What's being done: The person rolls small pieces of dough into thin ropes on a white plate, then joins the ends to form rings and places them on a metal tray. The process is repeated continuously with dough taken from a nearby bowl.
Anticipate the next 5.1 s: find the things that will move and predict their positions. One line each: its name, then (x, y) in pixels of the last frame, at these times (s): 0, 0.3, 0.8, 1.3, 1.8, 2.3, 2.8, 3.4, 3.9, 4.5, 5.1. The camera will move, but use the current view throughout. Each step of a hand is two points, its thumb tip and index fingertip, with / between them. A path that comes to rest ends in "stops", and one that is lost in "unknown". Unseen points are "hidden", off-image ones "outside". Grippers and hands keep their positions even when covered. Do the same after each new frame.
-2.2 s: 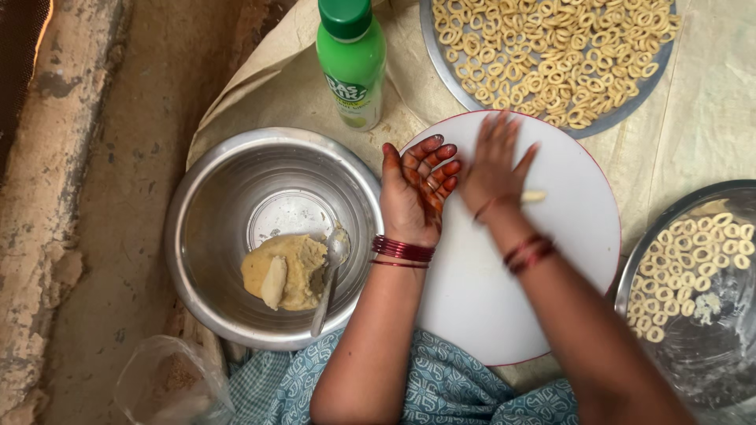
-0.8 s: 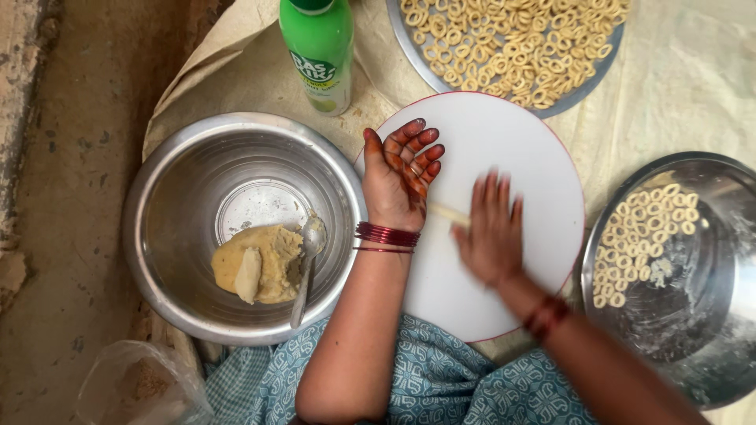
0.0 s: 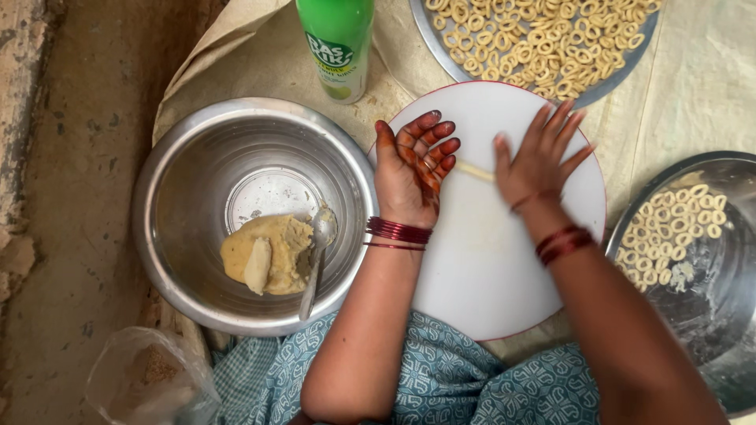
long thin dough rope: (494, 178) (496, 186) (485, 263) (504, 177) (478, 260) (493, 208) (480, 241) (490, 211) (487, 215) (486, 255) (506, 239)
left hand: (378, 123)/(433, 122) (377, 120)/(433, 118) (375, 126)/(436, 124) (368, 120)/(428, 115) (324, 123)/(383, 107) (334, 122)/(392, 106) (347, 121)/(401, 110) (353, 121)/(408, 113) (350, 119)/(403, 108) (351, 121)/(406, 111) (503, 242)/(488, 239)
right hand: (500, 136)/(552, 105) (510, 152)/(550, 128) (447, 292)/(476, 251) (489, 103)/(541, 73) (441, 291)/(463, 244) (440, 137)/(441, 82) (386, 247)/(409, 194) (503, 187)/(542, 149) (500, 210)/(523, 163) (501, 275)/(525, 239) (508, 247)/(509, 229)

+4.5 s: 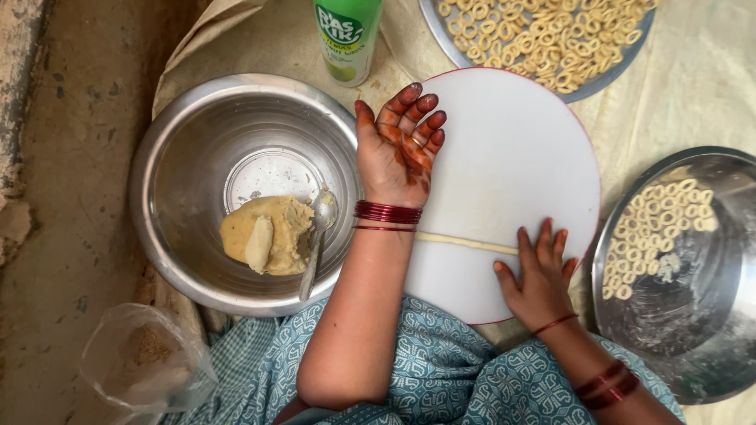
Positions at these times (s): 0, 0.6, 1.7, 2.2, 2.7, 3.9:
long thin dough rope: (484, 246) (509, 226) (494, 177) (486, 179) (493, 167) (501, 164)
short thick dough rope: hidden hidden (478, 235) (467, 273) stops
left hand: (358, 104)/(414, 96) (503, 230)/(488, 228) (479, 181)/(456, 182) (463, 176)/(439, 175) (442, 133)/(426, 142) (445, 131)/(428, 136)
right hand: (499, 265)/(522, 230) (508, 236)/(509, 219) (490, 237)/(493, 220) (463, 286)/(461, 260) (464, 144)/(500, 101) (442, 128)/(462, 77)

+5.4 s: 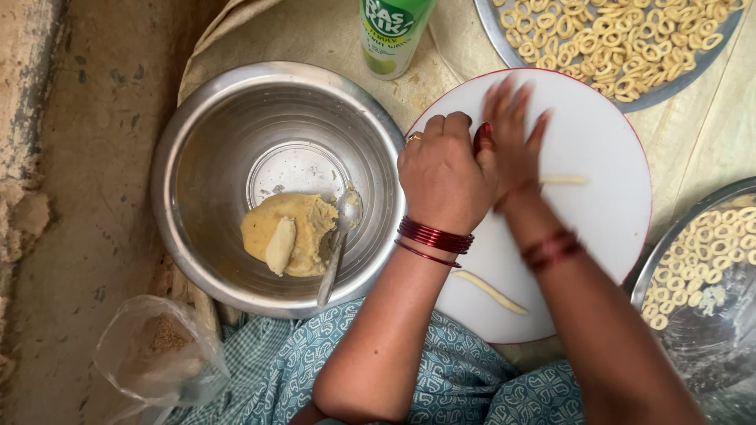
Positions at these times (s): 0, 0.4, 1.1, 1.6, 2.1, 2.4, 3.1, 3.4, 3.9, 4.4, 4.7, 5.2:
long thin dough rope: (546, 179) (530, 222) (534, 206) (527, 214) (530, 195) (522, 234) (543, 165) (538, 210) (547, 222) (542, 161) (529, 213) (537, 171)
left hand: (486, 133)/(467, 137) (488, 133)/(469, 132) (482, 132)/(466, 131) (490, 136)/(473, 132) (485, 135)/(469, 132) (491, 138)/(475, 134) (485, 137)/(469, 134) (487, 135)/(470, 132) (487, 142)/(470, 139) (462, 110)/(461, 101) (439, 98)/(451, 85) (459, 103)/(454, 97)
right hand: (471, 134)/(500, 83) (435, 238)/(457, 185) (446, 207)/(474, 154) (539, 189)/(580, 149) (545, 164)/(584, 122) (654, 248)/(660, 197) (561, 86)/(608, 48) (509, 190)/(535, 144) (475, 217)/(491, 166) (465, 89)/(496, 45) (446, 225)/(461, 176) (458, 107)/(482, 60)

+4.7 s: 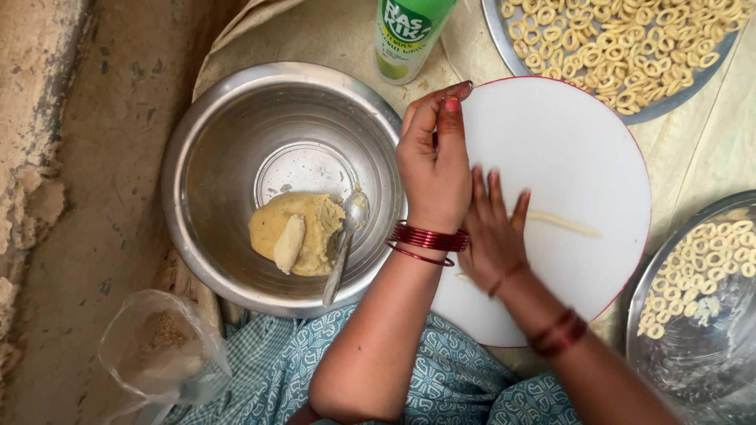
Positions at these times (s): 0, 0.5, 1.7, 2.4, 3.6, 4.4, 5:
long thin dough rope: (537, 217) (545, 177) (523, 173) (532, 227) (537, 238) (524, 203) (532, 198)
left hand: (454, 103)/(465, 91) (472, 109)/(466, 104) (477, 107)/(474, 104) (449, 104)/(469, 102) (489, 114)/(480, 111) (475, 103)/(471, 111) (487, 108)/(485, 106)
right hand: (451, 229)/(466, 182) (465, 115)/(490, 69) (524, 132)/(560, 93) (534, 246)/(555, 206) (556, 243)/(580, 210) (536, 176)/(563, 138) (533, 150)/(571, 114)

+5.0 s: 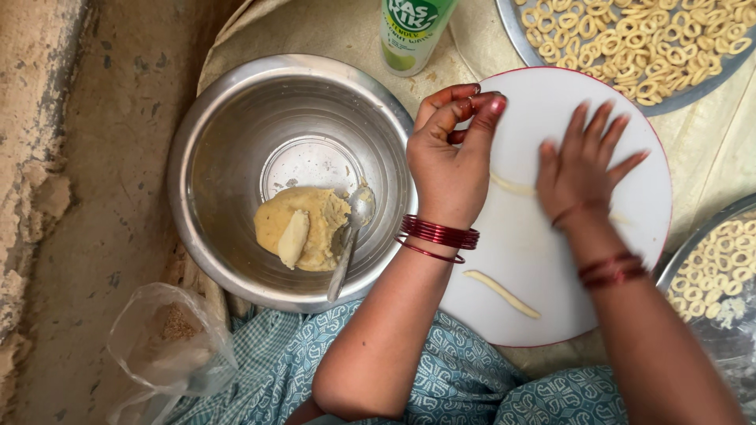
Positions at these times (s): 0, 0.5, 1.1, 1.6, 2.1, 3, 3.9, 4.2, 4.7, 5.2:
long thin dough rope: (543, 195) (563, 208) (550, 189) (539, 181) (521, 203) (546, 164) (712, 367) outside hidden hidden
small dough strip: hidden hidden hidden hidden hidden hidden (555, 320) (529, 321) (536, 360) (527, 423)
left hand: (497, 102)/(494, 99) (463, 94)/(484, 113) (472, 93)/(469, 97) (461, 90)/(448, 94) (465, 95)/(454, 97) (482, 102)/(471, 103) (546, 318)/(586, 276) (488, 296)/(515, 272) (491, 388)/(501, 361) (461, 328)/(544, 342)
right hand: (546, 144)/(588, 106) (496, 161)/(531, 119) (504, 119)/(542, 74) (449, 136)/(480, 83) (434, 163)/(474, 102) (533, 134)/(532, 126) (568, 299)/(553, 287) (540, 305)/(518, 303) (565, 370)/(561, 353) (541, 418)/(548, 399)

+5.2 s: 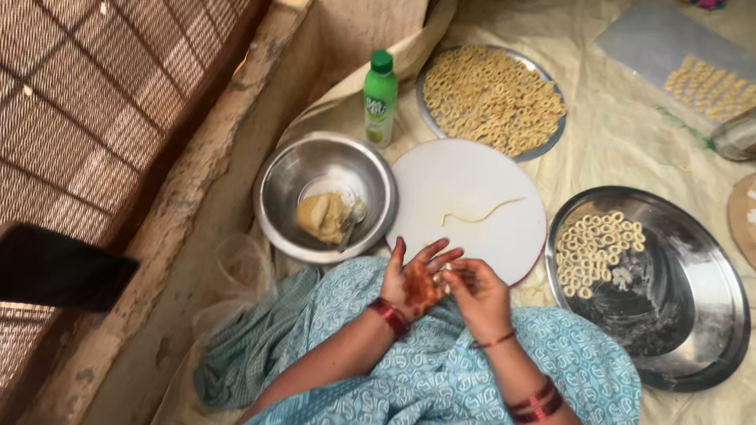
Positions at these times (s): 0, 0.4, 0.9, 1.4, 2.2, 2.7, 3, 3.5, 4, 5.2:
small dough strip: (442, 279) (422, 275) (446, 253) (446, 245) (445, 232) (436, 227) (439, 227) (435, 234) stops
left hand: (395, 233)/(449, 238) (383, 224)/(449, 223) (406, 224)/(457, 223) (406, 221)/(450, 209) (436, 239)/(442, 226) (420, 230)/(421, 225) (421, 230)/(424, 220) (420, 230)/(423, 216) (428, 241)/(430, 222) (428, 238)/(432, 240)
right hand: (447, 270)/(451, 260) (465, 243)/(458, 233) (425, 232)/(448, 193) (426, 244)/(429, 207) (458, 231)/(453, 227) (453, 231)/(451, 226) (457, 231)/(454, 226) (448, 235)/(447, 228) (443, 238)/(436, 231) (437, 243)/(438, 227)

